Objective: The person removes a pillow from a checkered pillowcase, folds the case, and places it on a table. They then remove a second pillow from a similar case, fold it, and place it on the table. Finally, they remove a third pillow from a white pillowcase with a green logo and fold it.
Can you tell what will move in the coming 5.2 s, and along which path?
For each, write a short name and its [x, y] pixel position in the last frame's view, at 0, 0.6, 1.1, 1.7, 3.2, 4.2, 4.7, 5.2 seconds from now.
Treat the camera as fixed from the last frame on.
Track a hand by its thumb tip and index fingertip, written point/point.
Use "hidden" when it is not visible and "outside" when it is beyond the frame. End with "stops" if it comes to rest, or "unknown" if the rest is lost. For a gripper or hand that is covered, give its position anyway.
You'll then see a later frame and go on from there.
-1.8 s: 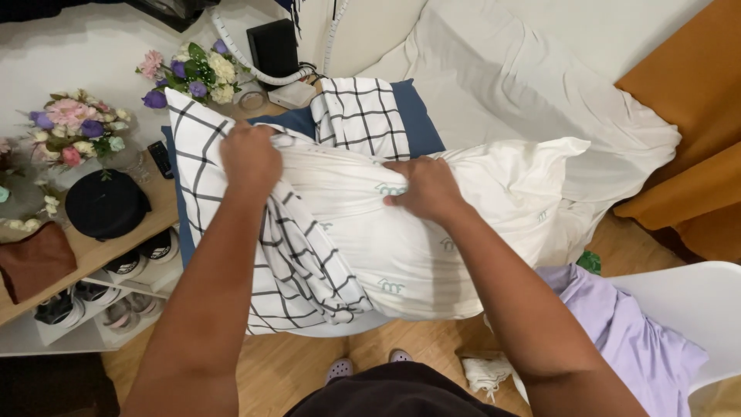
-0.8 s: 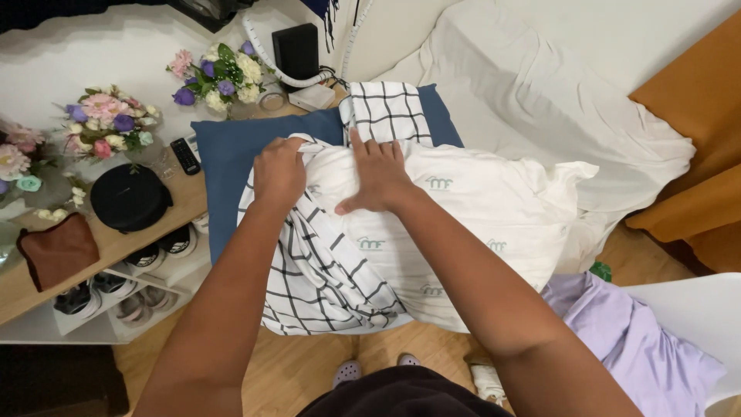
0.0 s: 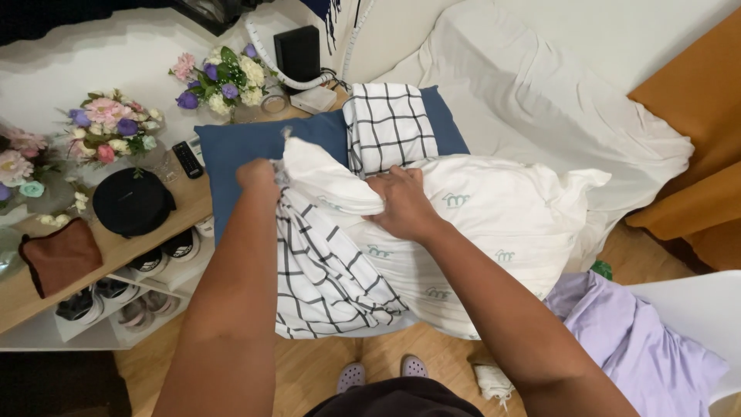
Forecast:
white pillow with green logos: [446, 237] [433, 225] [441, 224] [427, 211] [425, 217] [517, 157] [547, 132] [528, 101]
black-and-white checkered pillowcase: [324, 276] [321, 285] [332, 298] [336, 297] [374, 320] stops
left hand: [265, 160]/[269, 163] [331, 198]/[285, 152] [330, 246]/[308, 172] [303, 232]/[292, 169] [345, 208]/[305, 185] [397, 170]/[346, 143] [343, 152]/[350, 149] [382, 180]/[378, 161]
right hand: [365, 219]/[363, 191] [365, 183]/[383, 133] [378, 254]/[363, 181] [398, 202]/[395, 160] [444, 236]/[497, 177] [567, 151]/[592, 124] [620, 91]/[631, 64] [608, 74]/[622, 43]

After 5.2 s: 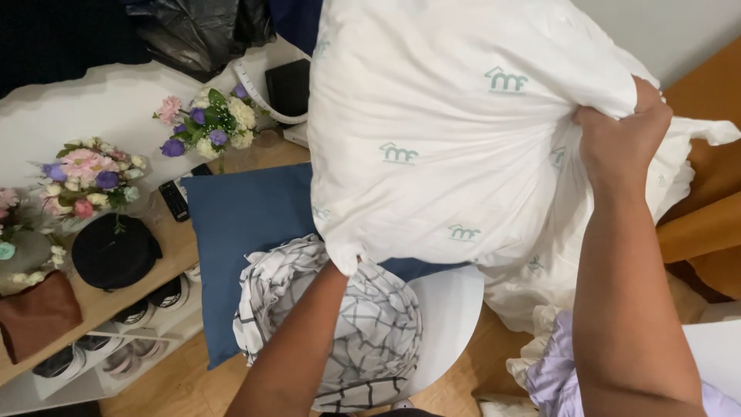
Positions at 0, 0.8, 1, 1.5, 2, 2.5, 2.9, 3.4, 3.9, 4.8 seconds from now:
white pillow with green logos: [498, 151] [359, 173] [353, 205] [350, 203] [347, 202] [356, 200] [346, 209] [346, 209] [342, 197] [355, 200]
folded checkered pillowcase: hidden [385, 293] [394, 304] [395, 305] [428, 297] [383, 133] [354, 144] [356, 150] [441, 139] [406, 155]
left hand: [364, 215]/[360, 195] [363, 325]/[359, 303] [379, 309]/[368, 291] [402, 332]/[407, 315] [410, 298]/[420, 263] [378, 179]/[382, 92] [329, 177]/[318, 126] [345, 208]/[328, 134] [420, 262]/[406, 168] [333, 254]/[350, 216]
right hand: [582, 113]/[594, 83] [391, 86]/[392, 38] [339, 154]/[336, 108] [370, 178]/[389, 126] [435, 232]/[404, 160] [432, 215]/[418, 193] [432, 160]/[428, 144] [387, 171]/[372, 129] [465, 158]/[493, 117] [452, 186]/[449, 143]

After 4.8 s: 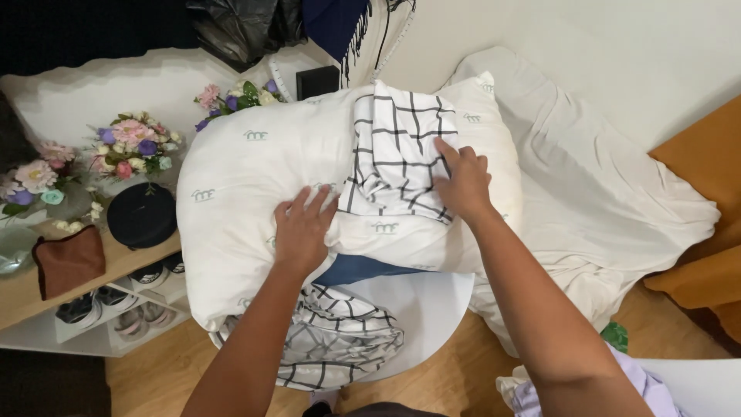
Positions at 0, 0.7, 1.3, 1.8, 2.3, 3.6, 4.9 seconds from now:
black-and-white checkered pillowcase: [330, 336] [330, 336] [330, 336] [328, 320] [304, 323] [272, 327] [361, 306]
folded checkered pillowcase: [402, 154] [448, 125] [450, 112] [422, 137] [415, 158] stops
left hand: [315, 233]/[336, 200] [326, 246]/[346, 191] [322, 268]/[343, 229] [318, 295]/[335, 254] [349, 282]/[351, 274] [260, 221]/[288, 223] [372, 275]/[371, 255]
right hand: [438, 184]/[438, 143] [442, 149]/[463, 121] [466, 146]/[464, 128] [416, 213]/[413, 154] [352, 294]/[335, 250] [400, 276]/[436, 268] [502, 210]/[463, 201]

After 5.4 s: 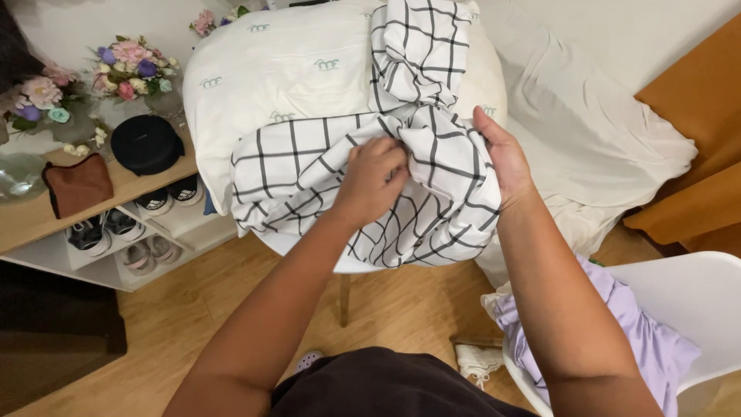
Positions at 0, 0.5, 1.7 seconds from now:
black-and-white checkered pillowcase: [376, 191] [378, 199] [388, 171]
left hand: [404, 173]/[405, 165] [326, 124]/[311, 123] [303, 109]/[299, 122]
right hand: [475, 108]/[436, 117] [460, 149]/[450, 144] [529, 94]/[523, 73]

